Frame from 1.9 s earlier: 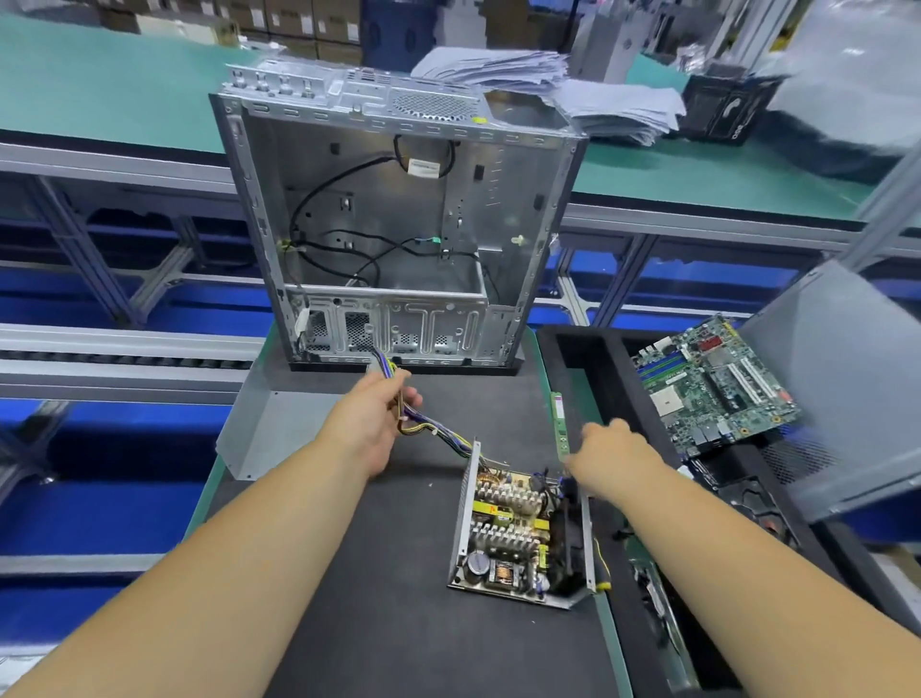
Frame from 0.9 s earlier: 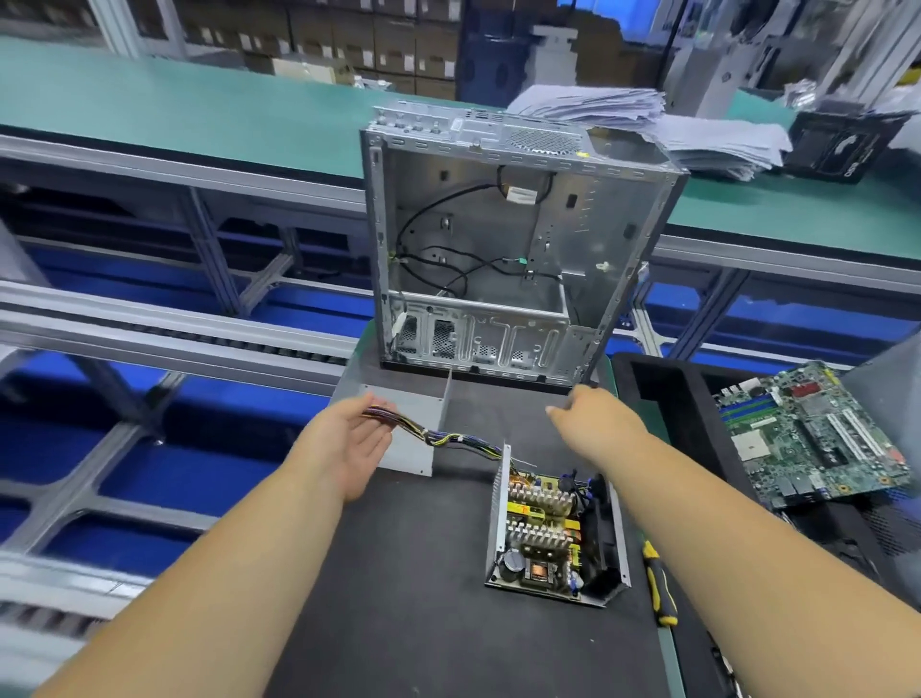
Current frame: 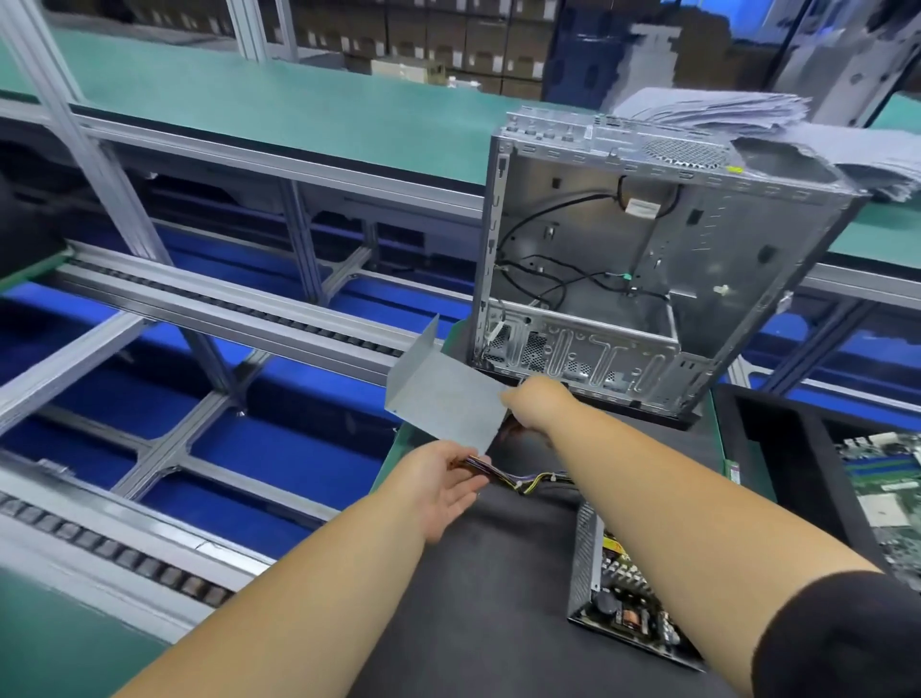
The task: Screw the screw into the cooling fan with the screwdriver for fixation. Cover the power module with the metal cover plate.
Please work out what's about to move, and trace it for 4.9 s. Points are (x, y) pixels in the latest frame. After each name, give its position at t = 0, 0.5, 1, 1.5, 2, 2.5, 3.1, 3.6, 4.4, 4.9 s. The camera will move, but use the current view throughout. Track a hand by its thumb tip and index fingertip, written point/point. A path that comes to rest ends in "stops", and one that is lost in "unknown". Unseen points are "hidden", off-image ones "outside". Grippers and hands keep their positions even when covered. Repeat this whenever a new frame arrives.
grey metal cover plate: (449, 396) (485, 322) (699, 389) outside (861, 524) outside hidden outside outside outside
left hand: (473, 453)/(483, 452) (471, 424)/(483, 439) (460, 407)/(477, 423) (669, 382)/(619, 398) (602, 449)/(655, 482) (676, 479)/(757, 550) (743, 519)/(782, 588) (722, 514)/(740, 514) (655, 518)/(669, 522) (655, 527)/(687, 534)
right hand: (506, 400)/(508, 410) (561, 347)/(565, 359) (684, 406)/(664, 431) (794, 468)/(825, 505) outside outside/(900, 519) (902, 650)/outside (774, 629)/(798, 438) (719, 567)/(715, 359) (719, 561)/(709, 372)

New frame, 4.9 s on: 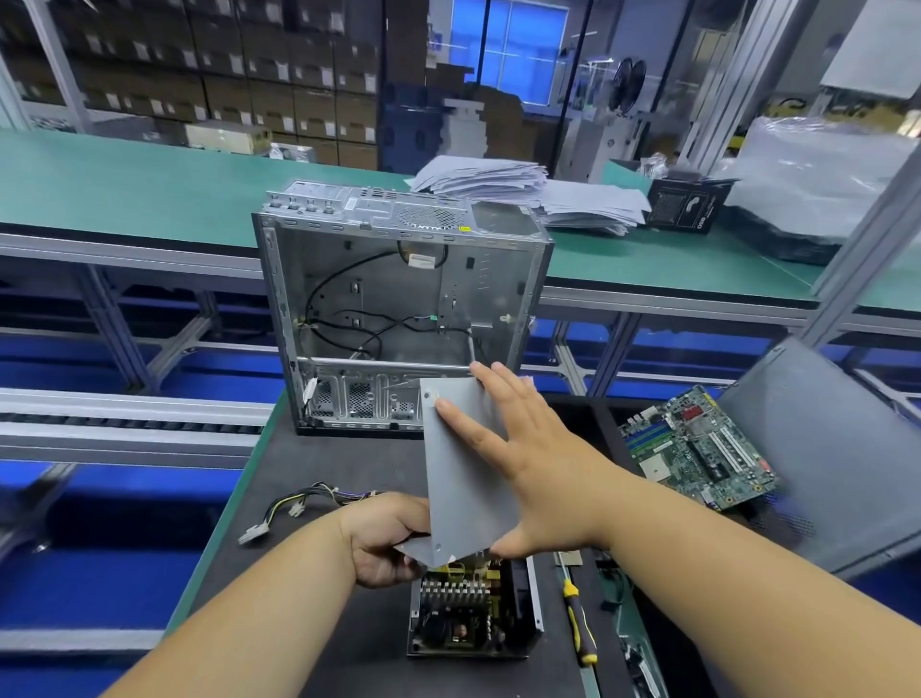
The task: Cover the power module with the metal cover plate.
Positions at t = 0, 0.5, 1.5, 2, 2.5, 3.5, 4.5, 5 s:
grey metal cover plate: (466, 472) (465, 476) (468, 524) (462, 534) (485, 501) (576, 489) (500, 500) (462, 537)
left hand: (451, 537)/(470, 536) (442, 516)/(464, 539) (412, 507)/(415, 505) (422, 513)/(418, 506) (425, 519)/(419, 505) (493, 507)/(494, 505) (416, 503)/(421, 504) (423, 529)/(427, 525)
right hand: (485, 551)/(444, 394) (491, 555)/(435, 404) (488, 590)/(424, 457) (485, 602)/(421, 463) (501, 572)/(450, 429) (589, 553)/(550, 424) (521, 566)/(468, 426) (488, 608)/(422, 463)

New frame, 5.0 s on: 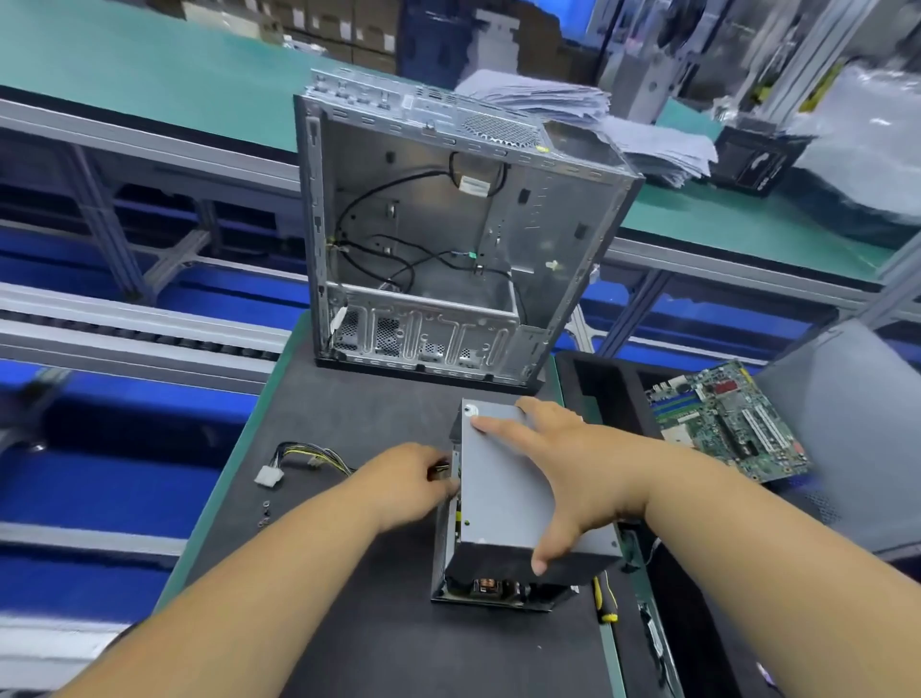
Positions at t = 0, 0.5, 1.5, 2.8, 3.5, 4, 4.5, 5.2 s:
grey metal cover plate: (515, 496) (512, 508) (494, 526) (498, 477) (514, 447) stops
power module with cable bundle: (497, 587) (497, 587) (497, 587) (496, 484) (512, 461) stops
left hand: (458, 479)/(459, 475) (457, 489)/(455, 469) (460, 483)/(446, 462) (462, 440)/(464, 411) (467, 390)/(462, 396) (470, 407)/(478, 385) (470, 412)/(480, 390) (475, 399)/(478, 393)
right hand: (540, 572)/(474, 413) (531, 589)/(474, 428) (508, 603)/(465, 454) (546, 449)/(566, 437) (555, 446)/(573, 435) (555, 425)/(551, 427) (550, 427)/(559, 410) (551, 430)/(556, 418)

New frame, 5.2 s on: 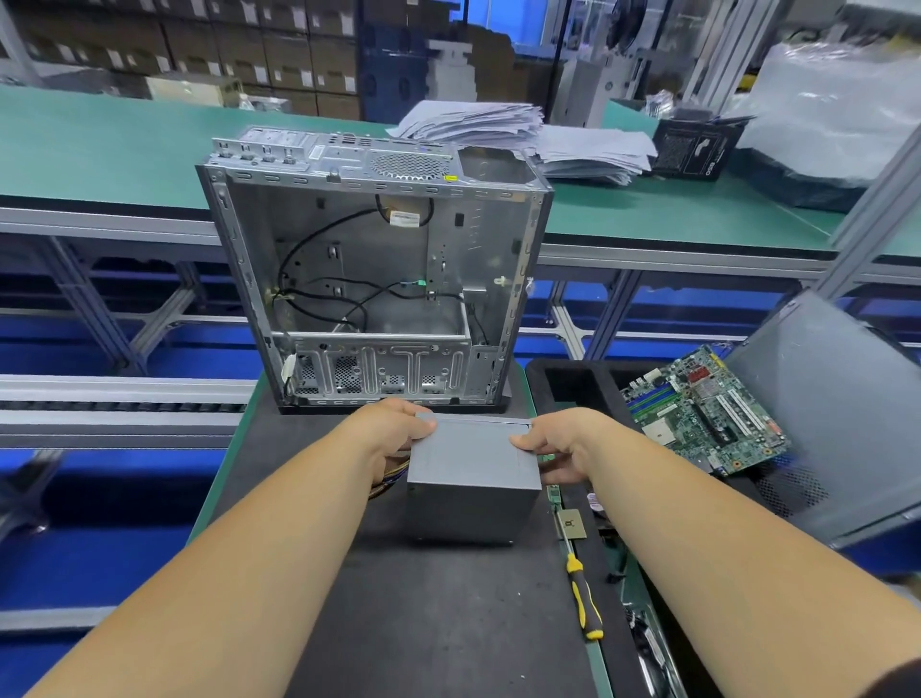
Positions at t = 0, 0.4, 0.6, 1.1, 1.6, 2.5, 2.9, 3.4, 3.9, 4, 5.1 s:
grey metal cover plate: (472, 475) (473, 476) (473, 473) (473, 477) (454, 479) (468, 472) (465, 478) (475, 496) (470, 507) stops
power module with cable bundle: (472, 485) (473, 485) (473, 484) (473, 490) (454, 492) (468, 468) (466, 474) (476, 506) (471, 516) stops
left hand: (430, 427)/(432, 421) (431, 422)/(427, 420) (431, 417)/(427, 418) (406, 469)/(405, 475) (418, 482)/(403, 474) (444, 496)/(429, 490) (435, 469)/(427, 433) (483, 527)/(470, 421) (436, 461)/(416, 439) (420, 465)/(409, 457) (440, 542)/(422, 441)
right hand: (509, 448)/(517, 434) (508, 443)/(516, 435) (510, 438)/(517, 433) (509, 436)/(518, 433) (459, 522)/(452, 401) (491, 492)/(512, 428) (508, 469)/(511, 421) (505, 436)/(502, 436) (497, 465)/(506, 457) (504, 468)/(507, 460) (510, 463)/(514, 459)

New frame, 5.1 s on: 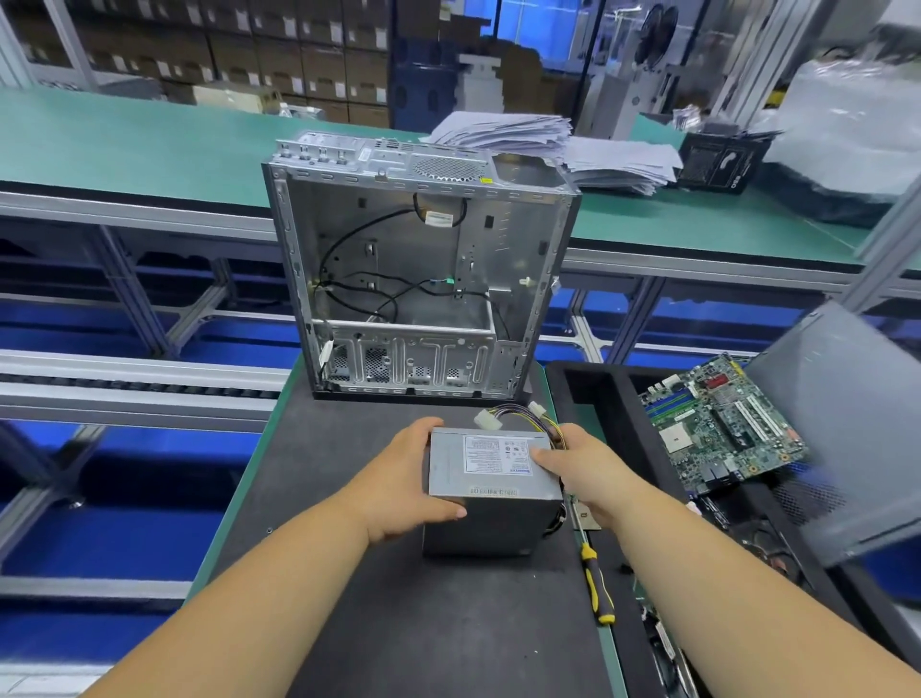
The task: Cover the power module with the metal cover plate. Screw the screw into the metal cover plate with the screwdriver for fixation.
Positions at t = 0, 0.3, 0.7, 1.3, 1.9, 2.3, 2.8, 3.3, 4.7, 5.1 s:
grey metal cover plate: (491, 486) (505, 486) (482, 511) (460, 488) (452, 499) (452, 497) (453, 508) stops
power module with cable bundle: (491, 495) (504, 494) (478, 503) (455, 552) (446, 564) stops
yellow and black screwdriver: (594, 574) (594, 574) (594, 574) (594, 574) (594, 574) (594, 574) (607, 584) (576, 468) (325, 445) (288, 428)
small screw: hidden hidden hidden hidden hidden hidden hidden hidden (264, 543) (244, 468)
left hand: (464, 516)/(449, 423) (510, 513)/(494, 421) (494, 468)/(450, 460) (425, 474)/(426, 497) (420, 488)/(413, 517) (419, 487)/(413, 514) (386, 481)/(387, 488) (313, 507)/(325, 498) (261, 539)/(250, 547) (235, 474)/(244, 466)
right hand: (531, 449)/(534, 446) (563, 455)/(546, 438) (577, 424)/(561, 413) (528, 454)/(530, 443) (498, 497)/(496, 510) (527, 489)/(521, 516) (579, 574)/(605, 565) (567, 468)/(559, 471) (351, 454)/(354, 449) (328, 414)/(334, 423)

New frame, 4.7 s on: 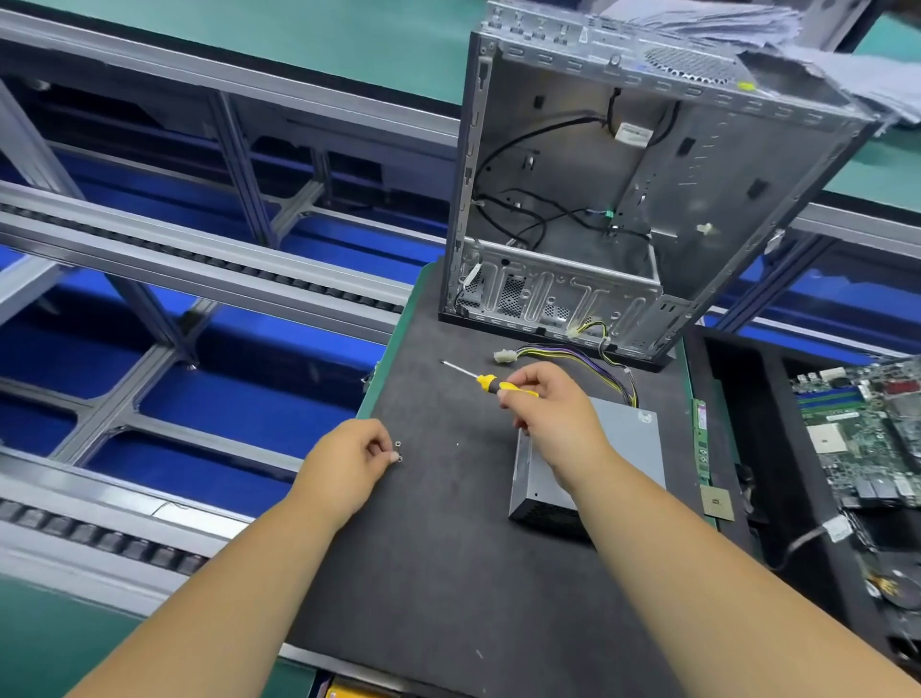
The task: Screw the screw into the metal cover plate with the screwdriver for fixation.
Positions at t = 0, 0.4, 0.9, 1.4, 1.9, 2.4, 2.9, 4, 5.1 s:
yellow and black screwdriver: (497, 384) (460, 378) (406, 416) (851, 441) outside outside outside outside outside
small screw: (399, 458) (394, 385) (407, 394) (480, 395) (652, 377) (654, 407) stops
left hand: (395, 453)/(387, 459) (386, 389)/(395, 383) (400, 388)/(412, 388) (474, 392)/(483, 393) (642, 376)/(659, 376) (651, 427)/(646, 411) (657, 420)/(650, 409) (649, 413)/(653, 412) (640, 416)/(652, 410)
right hand: (502, 394)/(506, 389) (510, 353)/(510, 363) (495, 362)/(495, 371) (596, 368)/(601, 379) (776, 338)/(771, 353) (756, 351)/(772, 361) (709, 349)/(736, 353) (709, 342)/(711, 332) (686, 338)/(745, 342)

